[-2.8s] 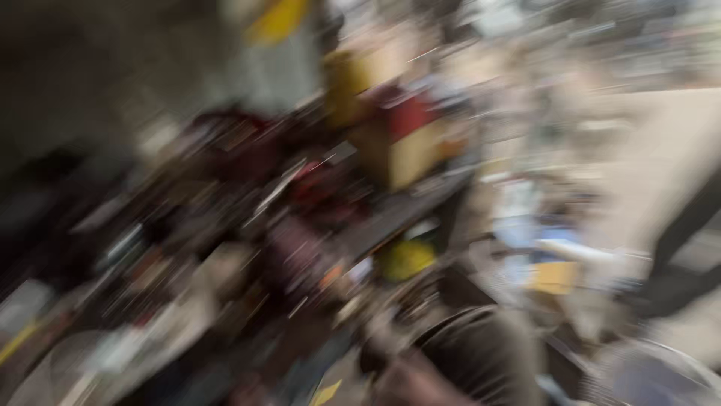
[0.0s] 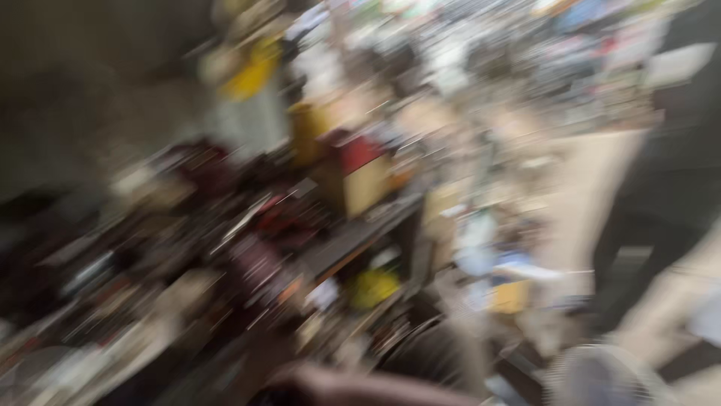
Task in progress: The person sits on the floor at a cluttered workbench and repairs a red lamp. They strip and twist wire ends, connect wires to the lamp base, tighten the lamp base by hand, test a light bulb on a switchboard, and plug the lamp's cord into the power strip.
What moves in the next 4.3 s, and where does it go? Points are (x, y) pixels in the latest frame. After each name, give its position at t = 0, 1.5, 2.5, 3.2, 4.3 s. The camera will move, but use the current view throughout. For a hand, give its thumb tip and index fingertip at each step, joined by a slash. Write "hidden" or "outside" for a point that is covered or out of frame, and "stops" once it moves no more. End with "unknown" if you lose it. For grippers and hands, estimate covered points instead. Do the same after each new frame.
right hand: outside/(240, 395) (304, 341)/(286, 315) (347, 376)/(335, 350) (479, 284)/(473, 242) (480, 275)/(422, 258)

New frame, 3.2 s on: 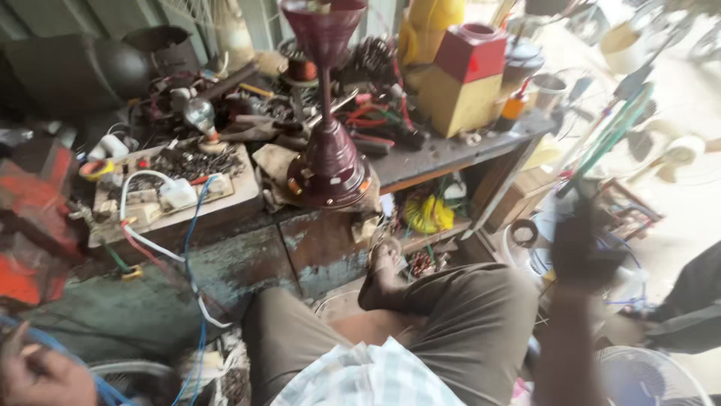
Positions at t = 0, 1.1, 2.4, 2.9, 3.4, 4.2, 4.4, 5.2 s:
maroon lamp-shaped ceiling fan motor with rod and canopy: (327, 118) (327, 118) (334, 107) (331, 109) (329, 106) (330, 109) (328, 106) (328, 96)
green-handled screwdriver: hidden hidden hidden hidden hidden (306, 151) (304, 148) (290, 154)
blue test lead wire: (107, 389) (52, 310) stops
left hand: (22, 320)/(24, 297) (303, 233)/(299, 221) (330, 180)/(298, 138) (325, 197)/(293, 139) (323, 194)/(298, 154) (313, 190)/(302, 172) (311, 188)/(301, 171) (300, 181)/(297, 172)
right hand: (577, 228)/(590, 185) (573, 226)/(509, 192) (385, 114)/(386, 105) (406, 108)/(417, 98) (333, 258)/(307, 245) (308, 162)/(309, 136) (304, 157)/(305, 132) (293, 159)/(289, 148)

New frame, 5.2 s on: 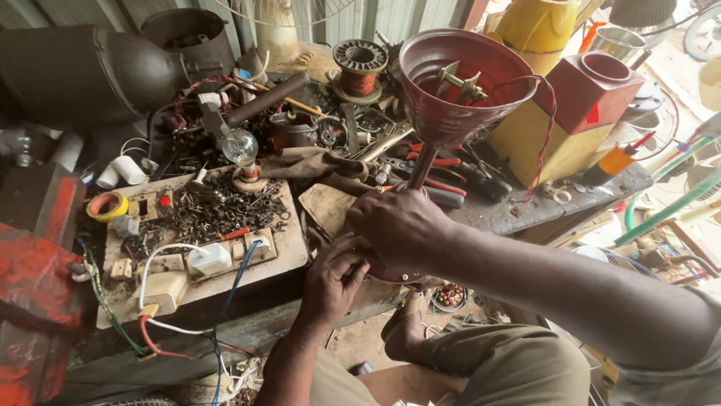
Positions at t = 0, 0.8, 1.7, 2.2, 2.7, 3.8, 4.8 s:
maroon lamp-shaped ceiling fan motor with rod and canopy: (422, 169) (411, 179) stops
green-handled screwdriver: (363, 240) (352, 249) (351, 232) (350, 222) (353, 225) hidden (465, 236)
left hand: (367, 265)/(364, 253) (367, 265)/(359, 250) (359, 266)/(357, 249) (367, 261)/(364, 250) (366, 267)/(362, 253) (362, 268)/(362, 254) (368, 248)/(358, 242)
right hand: (367, 249)/(362, 231) (358, 262)/(348, 237) (358, 238)/(353, 231) (366, 255)/(357, 216) (372, 255)/(355, 209) (382, 257)/(375, 212) (465, 238)/(481, 218)

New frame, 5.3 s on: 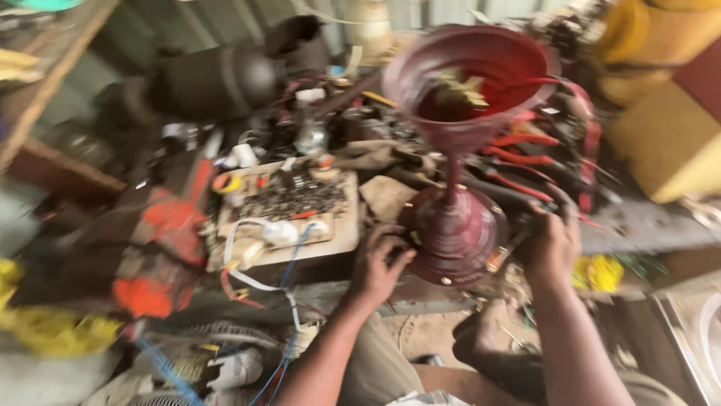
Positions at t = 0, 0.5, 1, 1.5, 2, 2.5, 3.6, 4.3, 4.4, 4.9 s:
maroon lamp-shaped ceiling fan motor with rod and canopy: (453, 180) (449, 189) (448, 187) (447, 186) (447, 186) (447, 186) (448, 191) (443, 193) (443, 188) (450, 187)
green-handled screwdriver: (523, 233) (536, 245) (527, 241) (526, 233) (520, 238) (532, 250) (524, 241) (513, 228) (521, 238) (482, 257)
left hand: (412, 252)/(402, 246) (405, 264)/(403, 256) (412, 270)/(410, 259) (406, 274)/(407, 264) (339, 230)/(339, 227) (388, 238)/(381, 220) (495, 279)/(499, 235) (488, 282)/(502, 249) (483, 283)/(503, 250) (483, 285)/(477, 243)
right hand: (544, 212)/(553, 183) (545, 211)/(550, 188) (531, 218)/(534, 200) (529, 219)/(533, 202) (518, 218)/(517, 204) (546, 205)/(537, 198) (522, 252)/(524, 202) (521, 251)/(520, 239) (507, 243)/(485, 215) (482, 260)/(470, 239)

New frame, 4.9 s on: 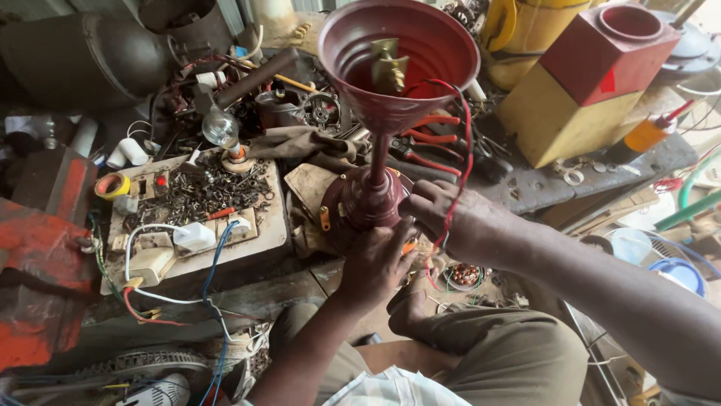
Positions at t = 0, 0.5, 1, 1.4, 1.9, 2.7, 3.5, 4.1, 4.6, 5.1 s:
green-handled screwdriver: (415, 226) (407, 222) (407, 220) (411, 221) (417, 221) (498, 175) (449, 167) (456, 154) (461, 156) (461, 157)
left hand: (415, 253)/(408, 214) (414, 240)/(406, 219) (412, 240)/(403, 206) (415, 239)/(402, 202) (415, 241)/(407, 206) (417, 237)/(411, 210) (423, 239)/(421, 221) (421, 242)/(428, 219) (289, 222)/(288, 204) (288, 213)/(289, 218)
right hand: (415, 228)/(402, 210) (413, 229)/(390, 206) (422, 238)/(399, 210) (417, 231)/(415, 216) (424, 233)/(416, 214) (513, 181)/(508, 166) (465, 168)/(462, 163) stops

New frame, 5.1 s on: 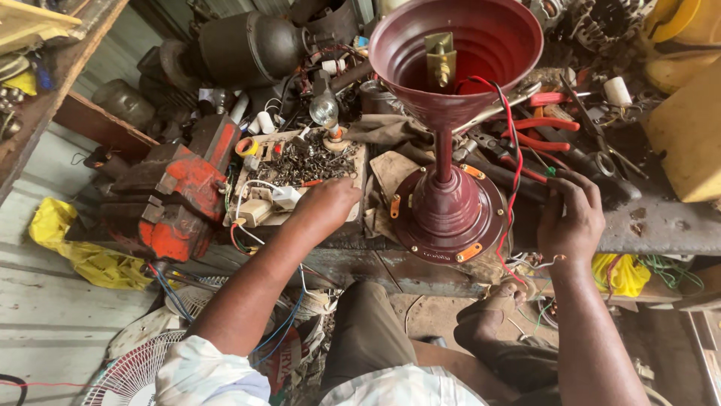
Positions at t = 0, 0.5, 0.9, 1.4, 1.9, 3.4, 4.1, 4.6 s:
green-handled screwdriver: (550, 171) (548, 170) (546, 167) (542, 165) (540, 165) (553, 168) (558, 170) (526, 277)
left hand: (351, 196)/(352, 201) (349, 182)/(353, 184) (333, 182)/(339, 187) (336, 186)/(334, 183) (336, 187)/(331, 184) (436, 264)/(408, 208) (457, 265)/(456, 253) (454, 266)/(446, 255)
right hand: (556, 186)/(551, 182) (558, 187)/(550, 181) (558, 189)/(551, 179) (553, 186)/(544, 186) (550, 184)/(542, 182) (567, 185)/(573, 168) (564, 180)/(575, 164) (527, 282)/(545, 256)

